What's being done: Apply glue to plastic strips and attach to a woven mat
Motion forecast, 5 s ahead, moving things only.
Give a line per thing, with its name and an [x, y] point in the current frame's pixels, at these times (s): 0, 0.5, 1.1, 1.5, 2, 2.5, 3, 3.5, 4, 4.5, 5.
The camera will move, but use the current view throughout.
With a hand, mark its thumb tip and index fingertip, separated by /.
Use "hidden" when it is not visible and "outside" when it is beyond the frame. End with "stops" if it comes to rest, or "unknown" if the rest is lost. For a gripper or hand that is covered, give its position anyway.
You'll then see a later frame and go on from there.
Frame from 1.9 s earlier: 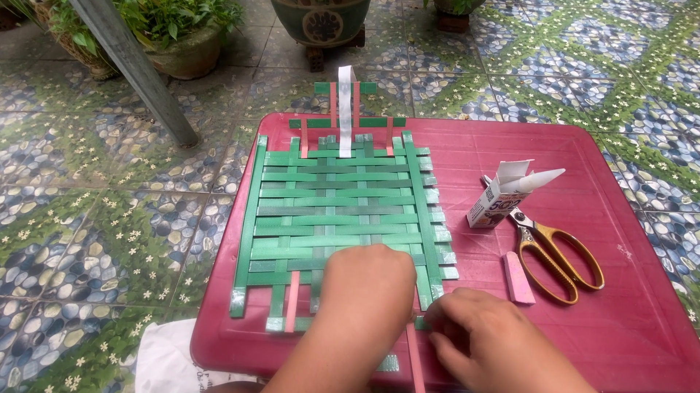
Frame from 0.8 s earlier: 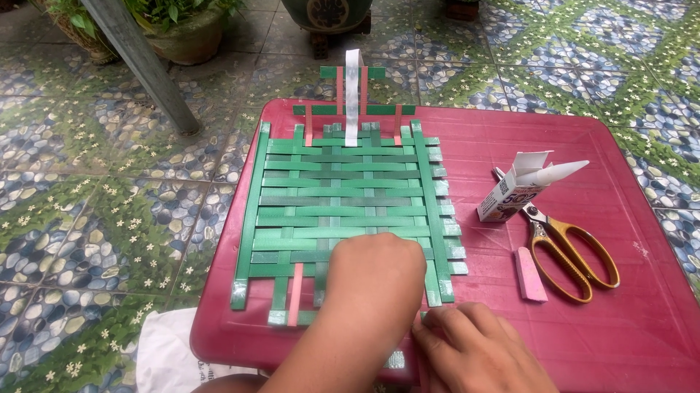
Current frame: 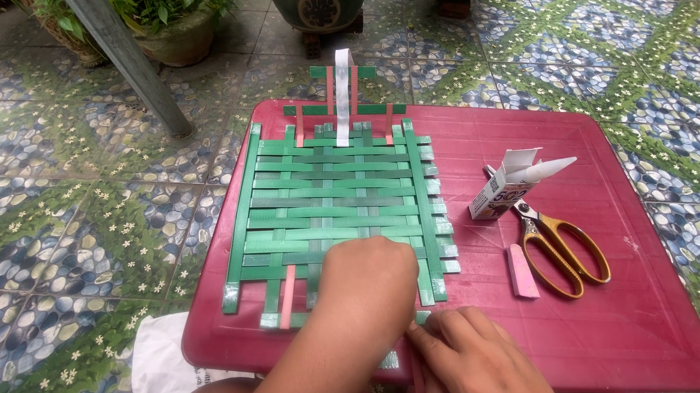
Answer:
long pink plastic strip: [416, 360] [414, 357] [414, 353] [408, 372] [415, 358] [410, 336] [410, 331] stops
left hand: [385, 292]/[394, 291] [383, 290]/[394, 289] [385, 293]/[391, 288] [385, 288]/[400, 287] [385, 285]/[400, 282] [374, 281]/[385, 284] [386, 270]/[390, 283] [382, 282]/[386, 291] [386, 270]/[387, 282] [389, 273]/[382, 270] [383, 275]/[390, 281]
right hand: [413, 361]/[407, 319] [426, 349]/[411, 320] [435, 356]/[411, 308] [417, 371]/[419, 350] [431, 348]/[423, 335] [432, 280]/[410, 269] [417, 273]/[411, 269] [425, 278]/[404, 270] [415, 276]/[411, 266] [412, 272]/[413, 270] [421, 278]/[419, 276]

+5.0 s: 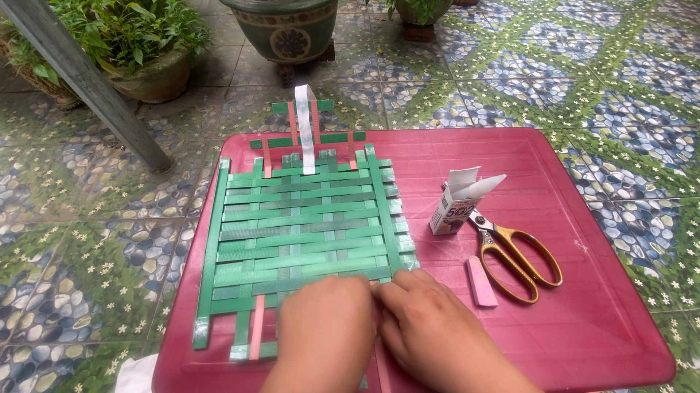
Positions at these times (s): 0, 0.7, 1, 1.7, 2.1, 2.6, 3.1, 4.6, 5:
long pink plastic strip: [382, 365] [382, 364] [383, 362] [382, 362] [385, 369] [387, 382] [383, 350] [389, 352] [382, 342]
left hand: [350, 312]/[358, 317] [349, 312]/[354, 323] [354, 311]/[356, 318] [349, 315]/[354, 312] [352, 314]/[354, 307] [356, 315]/[356, 302] [360, 307]/[365, 304] [361, 328]/[360, 334] [366, 262]/[363, 257]
right hand: [386, 312]/[385, 310] [386, 316]/[368, 290] [390, 329]/[373, 315] [393, 321]/[376, 305] [381, 319]/[381, 309] [379, 338]/[378, 306] [383, 332]/[381, 309] [511, 243]/[535, 215] [500, 269]/[528, 239]

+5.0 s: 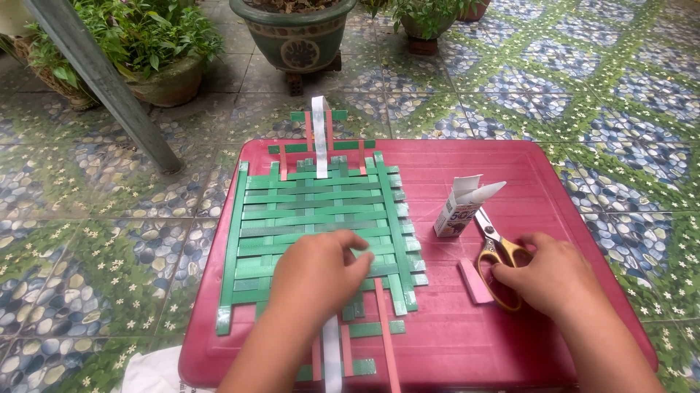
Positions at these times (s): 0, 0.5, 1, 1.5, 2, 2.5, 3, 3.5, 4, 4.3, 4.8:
yellow-handled scissors: [499, 248] [625, 209] [423, 227] [390, 238] [370, 222] [382, 214] [372, 253] [360, 272] [363, 246] [364, 231] [367, 210]
left hand: [367, 256]/[364, 252] [319, 182]/[328, 178] [334, 198]/[347, 196] [347, 206]/[364, 209] [392, 223]/[407, 213] [397, 222]/[410, 232] [390, 176]/[388, 222] [373, 175]/[358, 222] [389, 185]/[369, 230] [377, 187]/[360, 233] [394, 195]/[377, 244]
right hand: [492, 268]/[519, 241] [606, 218]/[612, 166] [400, 246]/[400, 241] [382, 254]/[370, 260] [365, 250]/[375, 270] [372, 249]/[369, 267] [364, 248]/[346, 234] [365, 254]/[362, 275] [370, 258]/[363, 262] [366, 264]/[372, 276] [369, 272]/[390, 278]

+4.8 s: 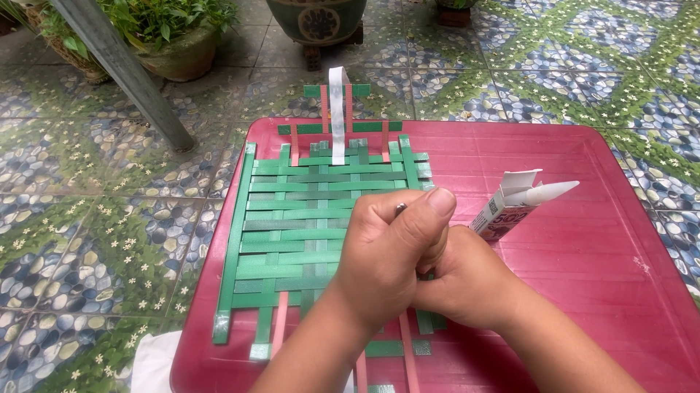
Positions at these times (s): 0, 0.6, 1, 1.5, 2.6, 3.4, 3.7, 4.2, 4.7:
yellow-handled scissors: [401, 210] [397, 210] [420, 246] [429, 258] [402, 259] [417, 245] [420, 250] [420, 252] [417, 258]
left hand: [447, 196]/[418, 260] [444, 195]/[418, 257] [347, 196]/[395, 175] [373, 288]/[374, 221] [363, 280]/[375, 220] [374, 292]/[374, 222] stops
right hand: [396, 278]/[422, 288] [392, 277]/[407, 282] [388, 277]/[388, 275] [386, 286]/[387, 286] [368, 286]/[374, 287] [383, 268]/[389, 273] [384, 274]/[390, 274] [382, 279]/[384, 282] [377, 287]/[381, 285]

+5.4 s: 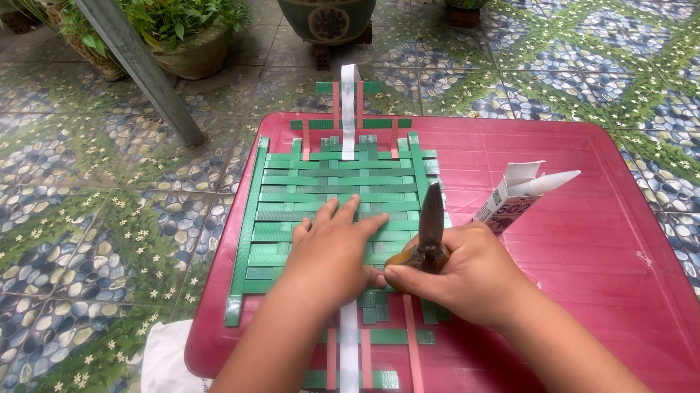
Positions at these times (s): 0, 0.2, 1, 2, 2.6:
yellow-handled scissors: [428, 246] [424, 246] [501, 243] [449, 297] [447, 294]
left hand: [384, 280]/[385, 215] [384, 281]/[385, 216] [388, 281]/[385, 214] [379, 344]/[382, 217] [379, 343]/[382, 215]
right hand: [389, 275]/[393, 276] [388, 272]/[390, 275] [438, 268]/[434, 273] [400, 320]/[404, 308] [398, 320]/[401, 313]

